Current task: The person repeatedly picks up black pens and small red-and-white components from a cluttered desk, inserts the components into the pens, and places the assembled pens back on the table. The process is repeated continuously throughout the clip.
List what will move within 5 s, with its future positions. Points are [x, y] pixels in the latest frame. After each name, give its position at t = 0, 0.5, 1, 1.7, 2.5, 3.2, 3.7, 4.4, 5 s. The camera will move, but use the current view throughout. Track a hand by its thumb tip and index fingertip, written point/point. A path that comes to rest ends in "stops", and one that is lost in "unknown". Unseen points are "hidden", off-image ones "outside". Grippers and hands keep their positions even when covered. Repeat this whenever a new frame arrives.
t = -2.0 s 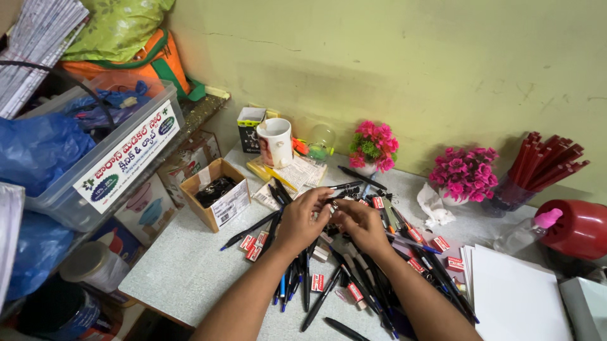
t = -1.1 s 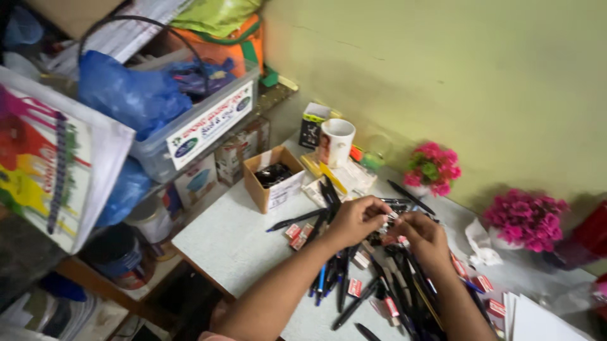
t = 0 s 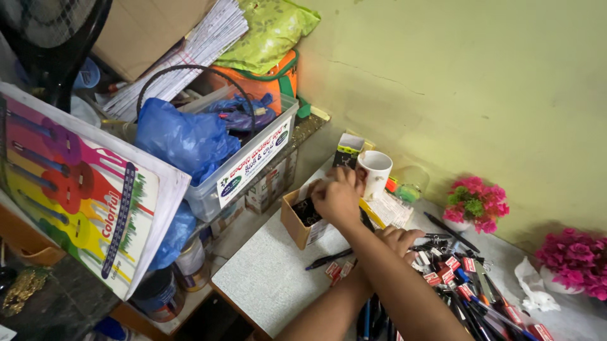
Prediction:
black binder clip: hidden hidden hidden [444, 257] [442, 255] [435, 254] [432, 257] [436, 260] [435, 266]
left hand: [414, 256]/[418, 232] [415, 257]/[417, 253] [413, 257]/[415, 253] [441, 274]/[447, 254] [439, 281]/[436, 256] [435, 251]/[432, 252] [427, 248]/[428, 252] [438, 266]/[430, 236] [437, 267]/[430, 238]
right hand: [315, 195]/[315, 192] [452, 227]/[447, 222] [431, 270]/[426, 254] [452, 266]/[451, 248] [446, 263]/[447, 244] [435, 265]/[438, 246] [437, 267]/[442, 258] [435, 264]/[442, 255] [449, 271]/[443, 265]

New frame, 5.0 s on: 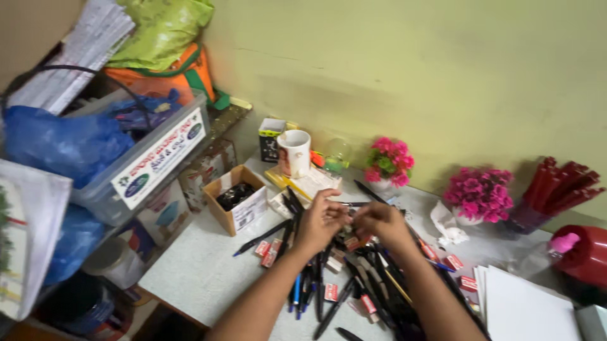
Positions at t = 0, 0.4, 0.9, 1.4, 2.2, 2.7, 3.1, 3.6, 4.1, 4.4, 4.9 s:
black binder clip: [350, 220] [271, 183] [231, 181] hidden hidden hidden hidden hidden hidden hidden hidden
black binder clip: hidden hidden hidden hidden [362, 227] [364, 227] [357, 226] [247, 188] hidden hidden hidden
left hand: [348, 219]/[339, 195] [339, 224]/[342, 203] [341, 226]/[343, 207] [341, 241]/[340, 229] [356, 227]/[358, 220] [357, 225]/[360, 222] [360, 230]/[358, 222] [249, 179]/[241, 175] [254, 183]/[245, 177] [248, 189]/[247, 181] [251, 179]/[255, 178]
right hand: [361, 222]/[357, 217] [273, 184]/[276, 175] [236, 178]/[232, 176] [387, 228]/[379, 219] [367, 246]/[366, 230] [368, 243]/[369, 240] [363, 241]/[364, 237] [364, 243]/[360, 233] [362, 248]/[359, 237] [360, 251]/[357, 240] [364, 248]/[360, 241]

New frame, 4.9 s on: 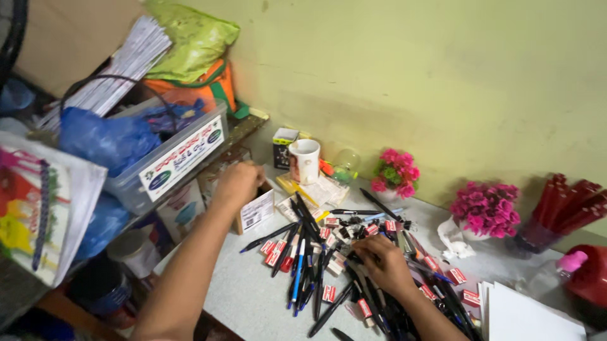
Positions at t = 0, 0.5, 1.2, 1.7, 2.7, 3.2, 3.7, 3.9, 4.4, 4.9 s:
black binder clip: hidden hidden [368, 241] [369, 246] [325, 201] hidden hidden hidden hidden hidden
left hand: [258, 184]/[261, 184] [348, 250]/[350, 244] [367, 252]/[372, 233] [363, 248]/[368, 236] [319, 208]/[325, 200] [258, 177]/[262, 173] [339, 251]/[346, 240] [344, 244]/[346, 238] [358, 239]/[356, 233] [357, 238]/[358, 234]
right hand: [361, 253]/[357, 246] [370, 261]/[364, 253] [375, 242]/[377, 238] [378, 239]/[377, 231] [370, 237]/[374, 223] [372, 237]/[368, 226] [374, 242]/[370, 233] [371, 246]/[366, 238] [364, 243]/[367, 230] [368, 242]/[362, 239]

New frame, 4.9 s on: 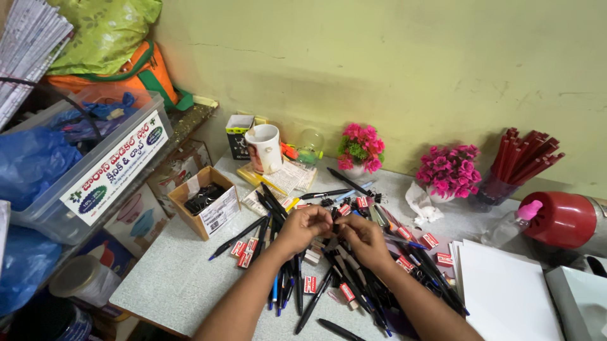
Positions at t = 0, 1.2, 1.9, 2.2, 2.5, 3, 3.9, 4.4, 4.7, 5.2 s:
black binder clip: [335, 225] [308, 205] hidden hidden hidden hidden hidden hidden hidden hidden
black binder clip: hidden hidden hidden hidden hidden [336, 224] [342, 225] [339, 223] [338, 211] [210, 183]
left hand: [331, 225]/[331, 220] [302, 201]/[305, 195] [207, 196]/[212, 193] [322, 237]/[315, 232] [325, 238]/[320, 237] [334, 224]/[332, 223] [339, 221]/[344, 213] [337, 219]/[338, 213] [315, 199]/[314, 194] [303, 203]/[299, 186]
right hand: [342, 227]/[336, 225] [346, 224]/[346, 212] [345, 224]/[343, 212] [344, 237]/[337, 232] [341, 238]/[333, 230] [340, 232]/[341, 220] [346, 226]/[341, 222] [342, 226]/[340, 222] [340, 211]/[341, 208] [214, 184]/[214, 177]

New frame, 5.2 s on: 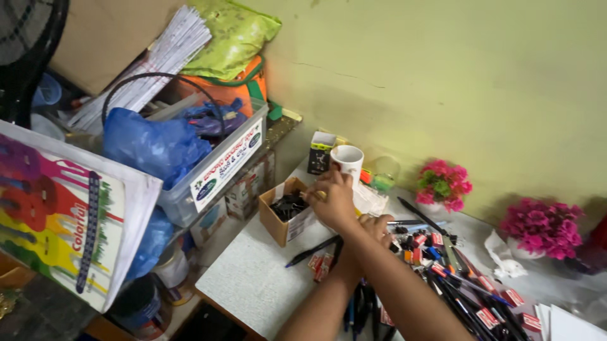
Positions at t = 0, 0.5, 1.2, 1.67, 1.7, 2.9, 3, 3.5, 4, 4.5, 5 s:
black binder clip: hidden hidden hidden [418, 252] [418, 253] [414, 252] [404, 251] [329, 294] [328, 289] [328, 283] [327, 278]
black binder clip: hidden hidden hidden hidden hidden hidden hidden hidden hidden [416, 267] [402, 267]
black pen with blue tip: [311, 251] [311, 251] [311, 251] [311, 251] [311, 251] [311, 251] [311, 251] [311, 251] [313, 251] [325, 251] [325, 251]
left hand: [391, 235]/[389, 217] [373, 244]/[377, 238] [400, 254]/[408, 244] [404, 247]/[401, 245] [404, 247]/[401, 245] [416, 259]/[418, 248] [399, 259]/[398, 245] [324, 301]/[332, 284] [342, 270]/[353, 269] [360, 325]/[354, 278] [406, 278]/[407, 257]
right hand: [308, 198]/[309, 192] [372, 207]/[371, 199] [434, 255]/[428, 245] [420, 265]/[417, 243] [421, 264]/[418, 244] [414, 257]/[406, 252] [412, 263]/[405, 254] [427, 279]/[413, 266] [425, 293]/[419, 286] [425, 274]/[424, 269] [407, 269]/[403, 268]

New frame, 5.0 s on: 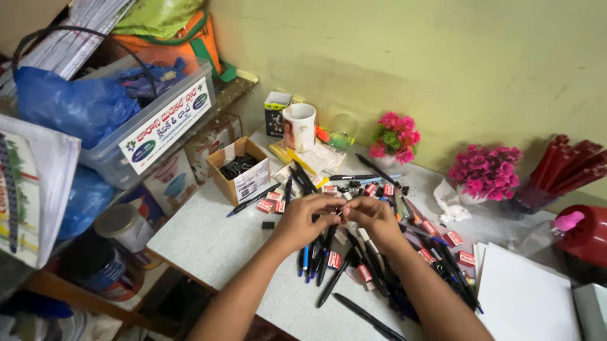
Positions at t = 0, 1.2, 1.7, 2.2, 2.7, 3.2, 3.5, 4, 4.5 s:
black binder clip: [340, 210] [349, 202] [278, 226] [275, 232] [273, 238] [270, 244] [270, 244] [270, 244] hidden
left hand: [338, 219]/[341, 199] [343, 206]/[349, 195] [274, 234]/[284, 223] [333, 209]/[334, 199] [359, 190]/[356, 189] [365, 185]/[361, 183] [357, 178]/[359, 180] [370, 186]/[367, 182] [366, 192]/[371, 183]
right hand: [347, 213]/[344, 212] [355, 209]/[355, 204] [402, 185]/[397, 184] [366, 209]/[359, 192] [367, 206]/[365, 196] [371, 193]/[376, 190] [376, 192]/[373, 186] [373, 193]/[373, 187] [377, 194]/[386, 179]

